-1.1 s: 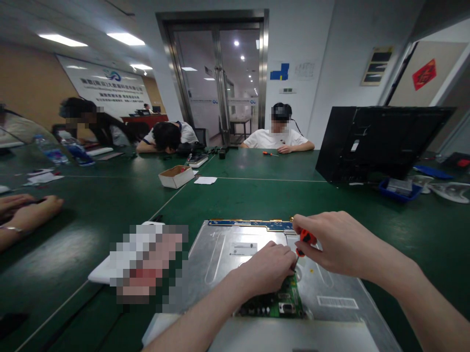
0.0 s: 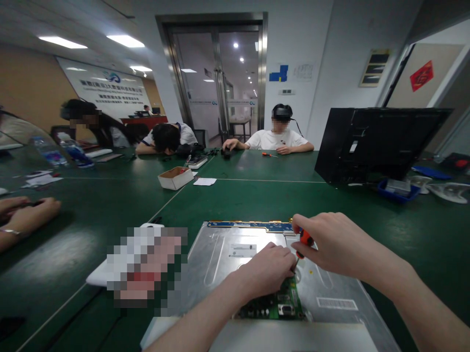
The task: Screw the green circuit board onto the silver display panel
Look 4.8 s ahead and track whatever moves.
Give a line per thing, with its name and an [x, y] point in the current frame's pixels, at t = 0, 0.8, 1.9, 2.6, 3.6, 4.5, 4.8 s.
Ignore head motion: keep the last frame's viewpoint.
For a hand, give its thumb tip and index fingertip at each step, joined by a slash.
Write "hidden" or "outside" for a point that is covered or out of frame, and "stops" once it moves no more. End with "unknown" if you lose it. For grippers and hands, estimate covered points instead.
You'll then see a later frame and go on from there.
left hand: [290, 275]/[288, 275] [289, 274]/[288, 275] [288, 273]/[288, 274] [288, 273]/[287, 278] [287, 272]/[287, 276] [288, 273]/[289, 274] [289, 269]/[291, 264]

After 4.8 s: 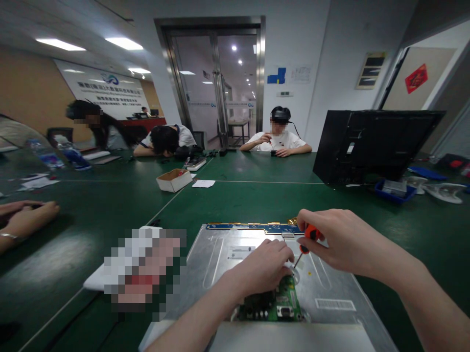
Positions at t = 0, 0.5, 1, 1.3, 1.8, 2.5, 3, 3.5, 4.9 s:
orange and black screwdriver: [308, 241] [344, 234] [376, 276] [380, 298] [374, 305] [362, 284] [360, 269] [368, 269] [371, 276]
left hand: [287, 271]/[290, 265] [249, 244]/[253, 245] [248, 254]/[250, 259] [276, 323]/[287, 323] [296, 309]/[300, 317] [293, 313]/[300, 317] [299, 327]/[305, 320] [311, 330]/[314, 332] [291, 325]/[304, 323]
right hand: [306, 239]/[304, 235] [334, 231]/[339, 235] [383, 263]/[378, 273] [391, 290]/[382, 296] [385, 297]/[376, 303] [372, 279]/[368, 277] [365, 251]/[369, 251] [367, 246]/[373, 248] [369, 253]/[372, 251]

